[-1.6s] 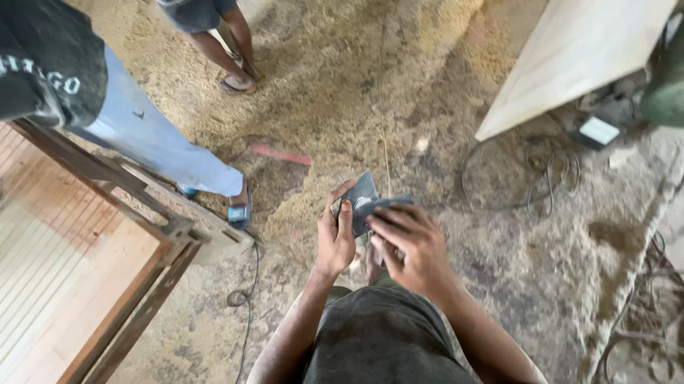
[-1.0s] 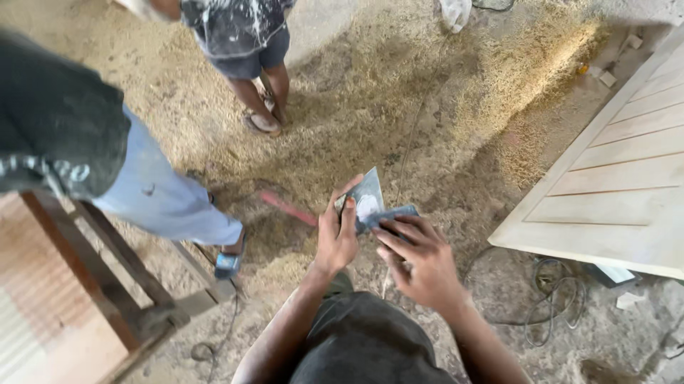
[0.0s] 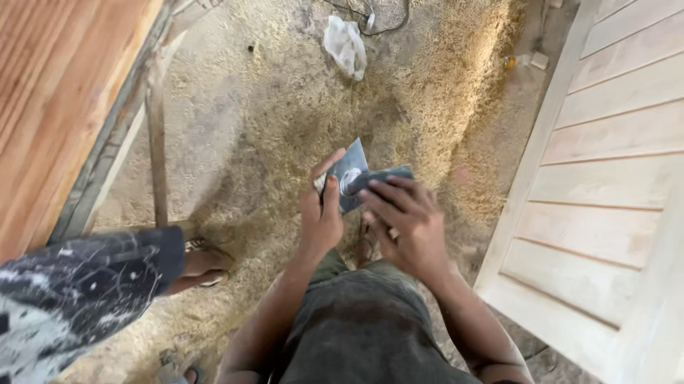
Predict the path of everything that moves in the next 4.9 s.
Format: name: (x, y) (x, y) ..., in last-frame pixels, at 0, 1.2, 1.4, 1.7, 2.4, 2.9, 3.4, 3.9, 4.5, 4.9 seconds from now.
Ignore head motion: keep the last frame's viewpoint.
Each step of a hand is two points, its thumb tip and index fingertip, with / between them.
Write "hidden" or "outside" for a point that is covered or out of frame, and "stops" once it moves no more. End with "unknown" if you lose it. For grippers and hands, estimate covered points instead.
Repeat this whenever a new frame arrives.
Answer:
metal scraper blade with putty blob: (347, 177) outside outside outside outside outside outside outside outside outside
plain metal scraper blade: (385, 179) outside outside outside outside outside outside outside outside outside
left hand: (331, 184)/(337, 164) outside outside outside outside outside outside outside outside outside
right hand: (374, 221)/(370, 201) outside outside outside outside outside outside outside outside outside

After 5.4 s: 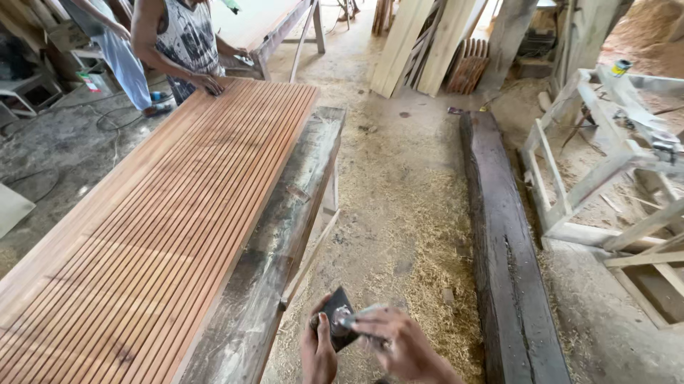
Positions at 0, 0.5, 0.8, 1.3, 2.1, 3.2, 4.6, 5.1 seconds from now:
metal scraper blade with putty blob: (338, 319) (285, 251) (250, 226) (218, 228) (191, 229) (170, 235) (186, 239) (181, 245)
plain metal scraper blade: (369, 320) (307, 243) (271, 215) (236, 198) (204, 199) (190, 210) (195, 198) (231, 207)
left hand: (319, 317)/(329, 299) (268, 255)/(274, 240) (235, 228)/(241, 215) (201, 229)/(204, 219) (171, 225)/(167, 219) (155, 242)/(153, 235) (168, 250)/(167, 243) (165, 251)/(167, 240)
right hand: (360, 341)/(350, 327) (310, 264)/(300, 256) (271, 232)/(265, 227) (231, 218)/(224, 215) (217, 209)/(206, 209) (194, 225)/(182, 223) (207, 217)/(195, 212) (232, 198)/(229, 202)

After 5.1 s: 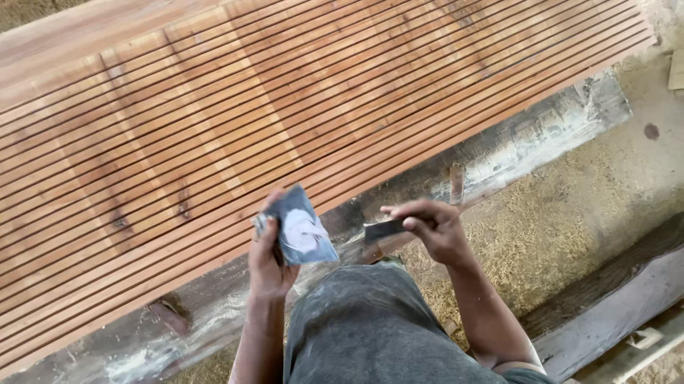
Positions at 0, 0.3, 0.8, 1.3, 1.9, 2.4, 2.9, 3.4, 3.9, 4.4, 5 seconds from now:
metal scraper blade with putty blob: (297, 227) (367, 259) (344, 228) (340, 233) (283, 222) (241, 306) (237, 273) (170, 255) (219, 279) (277, 269) (455, 243)
plain metal scraper blade: (387, 227) (402, 232) (411, 209) (362, 245) (356, 248) (270, 285) (246, 286) (201, 286) (212, 299) (346, 276) (533, 249)
left hand: (276, 224)/(289, 199) (351, 240)/(367, 227) (326, 217)/(338, 230) (336, 225)/(339, 223) (269, 223)/(284, 211) (216, 300)/(220, 285) (232, 269)/(245, 260) (161, 258)/(172, 251) (203, 277)/(217, 274) (260, 256)/(272, 250) (450, 228)/(446, 228)
right hand: (401, 220)/(393, 212) (386, 218)/(392, 208) (409, 213)/(397, 200) (371, 261)/(345, 254) (367, 259)/(351, 259) (276, 291)/(257, 287) (258, 302)/(227, 289) (201, 318)/(190, 297) (208, 332)/(209, 305) (363, 279)/(352, 258) (537, 271)/(525, 252)

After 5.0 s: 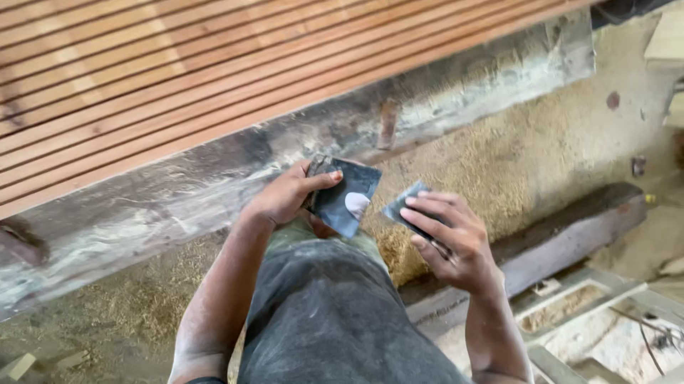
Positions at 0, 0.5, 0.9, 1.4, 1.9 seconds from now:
metal scraper blade with putty blob: (344, 194) (388, 120) (305, 71) (325, 73) (319, 77)
plain metal scraper blade: (414, 211) (443, 137) (501, 51) outside outside
left hand: (338, 177)/(340, 176) (384, 97)/(388, 103) (291, 62)/(297, 59) (311, 73)/(311, 68) (306, 73)/(309, 68)
right hand: (412, 236)/(404, 215) (438, 171)/(431, 149) (530, 45)/(505, 42) (471, 5)/outside (464, 14)/outside

